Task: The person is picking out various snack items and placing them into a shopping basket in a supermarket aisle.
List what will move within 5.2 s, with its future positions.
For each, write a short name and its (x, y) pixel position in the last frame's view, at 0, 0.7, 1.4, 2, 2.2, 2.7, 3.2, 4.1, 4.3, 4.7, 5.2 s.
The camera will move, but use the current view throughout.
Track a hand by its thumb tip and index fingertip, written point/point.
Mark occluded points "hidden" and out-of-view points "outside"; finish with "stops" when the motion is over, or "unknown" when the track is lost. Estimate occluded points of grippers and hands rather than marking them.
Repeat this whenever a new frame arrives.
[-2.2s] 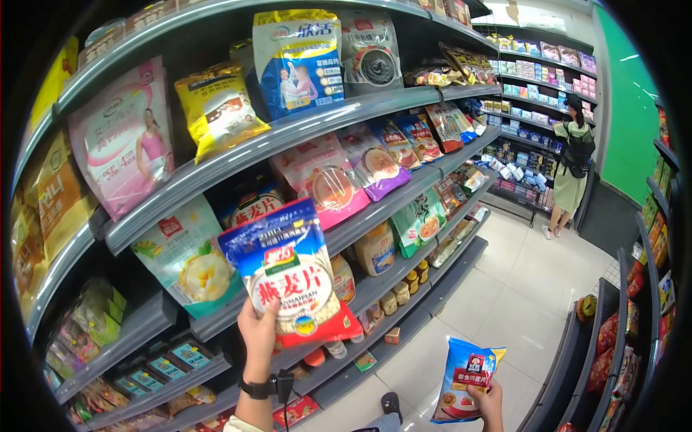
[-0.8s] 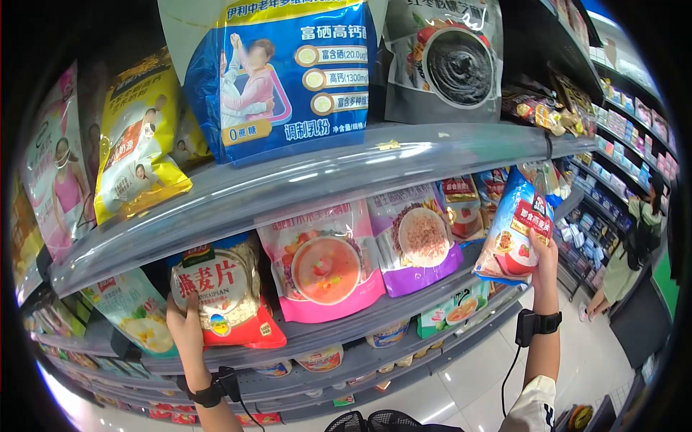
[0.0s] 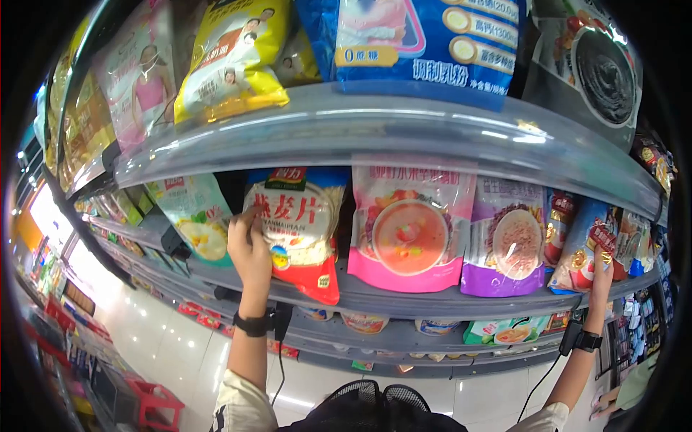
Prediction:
pink lotus root powder pouch: (410, 227) (410, 227) (410, 227) (410, 227) (410, 227) (410, 227) (410, 227) (417, 225) (419, 229) (393, 280) (226, 400)
purple oatmeal pouch: (506, 238) (506, 238) (506, 238) (506, 238) (506, 238) (506, 238) (506, 238) (518, 234) (523, 237) (545, 262) (403, 391)
left hand: (256, 222)/(257, 211) (262, 232)/(251, 214) (322, 290)/(290, 229) (324, 275)/(309, 223) (324, 280)/(317, 234) (342, 281)/(341, 257) (342, 261)/(338, 228) (401, 248)/(384, 221) (400, 246)/(387, 223) (352, 305)/(339, 273) (233, 431)/(222, 410)
right hand: (598, 250)/(596, 245) (597, 255)/(597, 249) (597, 257)/(595, 253) (598, 258)/(597, 254) (597, 257)/(596, 254) (596, 258)/(596, 251) (604, 263)/(617, 262) (526, 259)/(531, 249) (528, 260)/(534, 244) (556, 287)/(553, 266) outside/(465, 382)

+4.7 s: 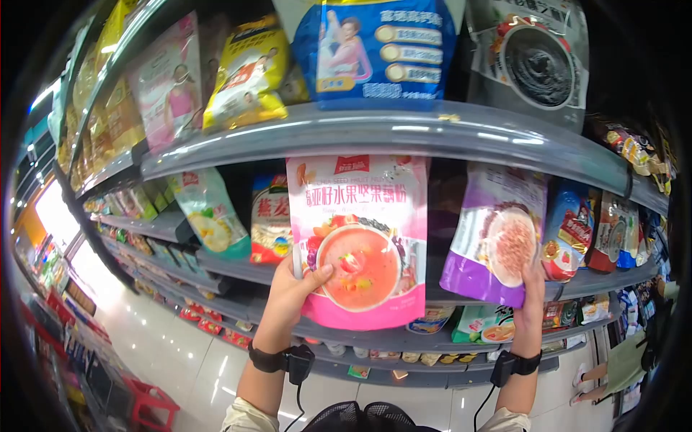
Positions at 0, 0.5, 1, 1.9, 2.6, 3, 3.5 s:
pink lotus root powder pouch: (358, 242) (232, 362) (158, 427) (121, 420) (97, 421) (88, 410) (87, 407)
purple oatmeal pouch: (497, 235) (407, 339) (208, 382) (124, 359) (96, 374) (91, 373) (98, 390)
left hand: (329, 267)/(322, 247) (222, 400)/(215, 382) outside (128, 429)/outside (101, 427)/outside (89, 413)/(93, 420) (87, 410)/(90, 418)
right hand: (522, 267)/(521, 251) (419, 408)/(444, 364) (225, 416)/(234, 384) (126, 358)/(127, 350) (95, 372)/(97, 366) (90, 368)/(94, 366) (97, 390)/(102, 386)

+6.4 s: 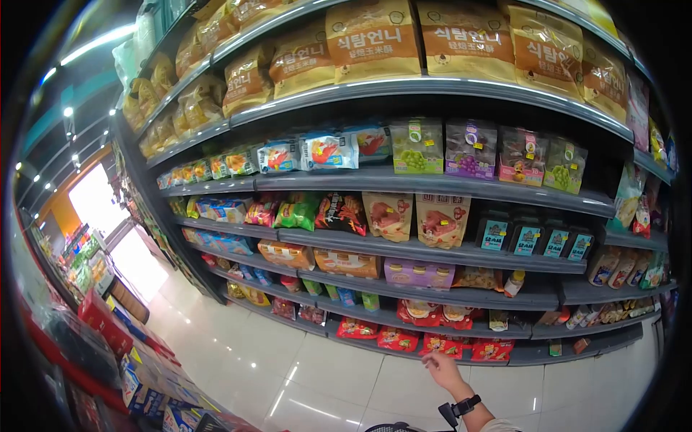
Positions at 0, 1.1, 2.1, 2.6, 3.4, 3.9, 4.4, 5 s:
clear green grape candy box: (417, 147) (417, 147) (422, 165) (395, 248) (317, 426) outside outside outside
clear purple grape candy box: (470, 150) (470, 150) (468, 167) (464, 245) (398, 376) outside outside outside

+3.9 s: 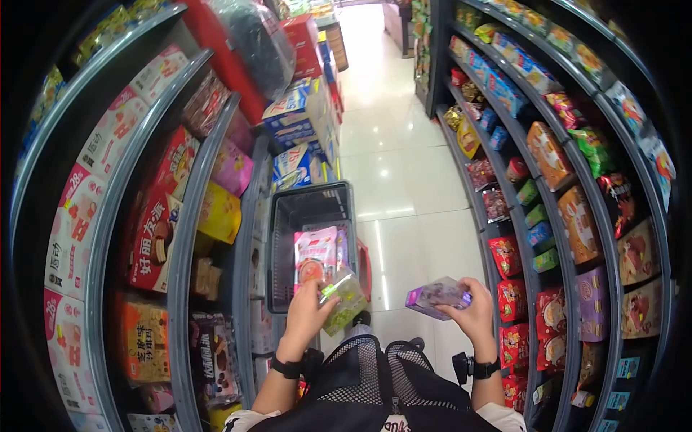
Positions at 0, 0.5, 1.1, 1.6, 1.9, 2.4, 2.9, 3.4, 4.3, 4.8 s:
clear green grape candy box: (342, 299) (295, 272) (301, 277) (314, 287) stops
clear purple grape candy box: (438, 298) (319, 266) (324, 278) (341, 281) stops
left hand: (338, 301)/(323, 286) (292, 265)/(281, 264) (293, 272)/(295, 263) (317, 266)/(316, 259) (350, 251)/(361, 244) (507, 326)/(509, 328) (566, 341)/(566, 343) (617, 272)/(627, 265) (635, 237)/(636, 226) (640, 228)/(639, 220)
right hand: (441, 307)/(462, 286) (322, 263)/(336, 255) (326, 278)/(323, 264) (366, 275)/(361, 271) (440, 306)/(433, 299) (523, 383)/(523, 376) (549, 402)/(553, 396) (623, 338)/(630, 336) (642, 309)/(644, 314) (645, 309)/(645, 310)

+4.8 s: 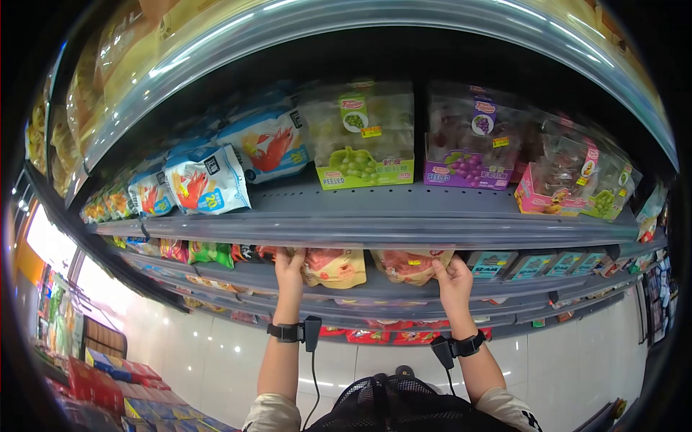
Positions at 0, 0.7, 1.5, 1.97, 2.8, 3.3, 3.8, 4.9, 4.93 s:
beige hawthorn strip pouch: (333, 267) (297, 305) outside outside outside outside stops
beige hawthorn strip pouch: (412, 266) (395, 292) (336, 403) outside outside outside outside hidden hidden
left hand: (303, 248)/(296, 235) (272, 307)/(276, 306) outside outside outside outside outside outside outside
right hand: (430, 263)/(432, 256) (433, 284)/(431, 290) (365, 394)/(369, 394) outside outside outside outside (469, 424)/(464, 418) (482, 418)/(477, 412)

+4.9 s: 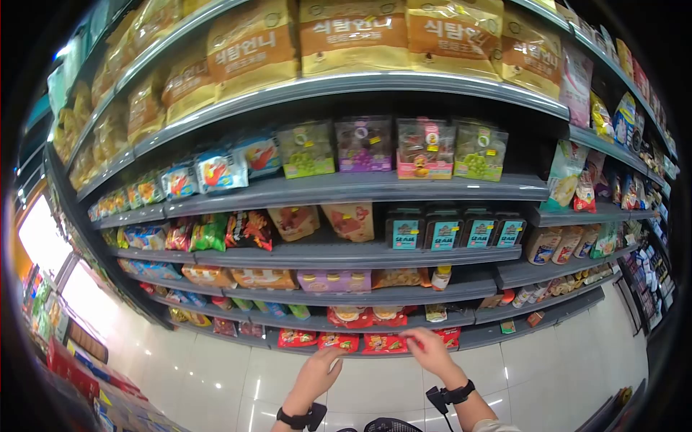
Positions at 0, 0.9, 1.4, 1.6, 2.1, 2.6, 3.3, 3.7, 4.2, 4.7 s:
clear pink candy box: (425, 150) (425, 150) (435, 147) (441, 168) (421, 224) (301, 417) outside outside outside outside
clear green grape candy box: (480, 151) (480, 151) (478, 157) (482, 159) (486, 204) (349, 347) outside outside outside outside
left hand: (340, 362)/(344, 353) (411, 157)/(415, 129) (430, 148)/(427, 122) (434, 166)/(436, 141) (409, 230)/(415, 208) (305, 431)/(280, 428) outside outside unknown
right hand: (407, 344)/(401, 337) (479, 159)/(477, 143) (482, 149)/(490, 125) (491, 159)/(500, 136) (503, 210)/(522, 196) (360, 360)/(362, 333) outside outside outside outside

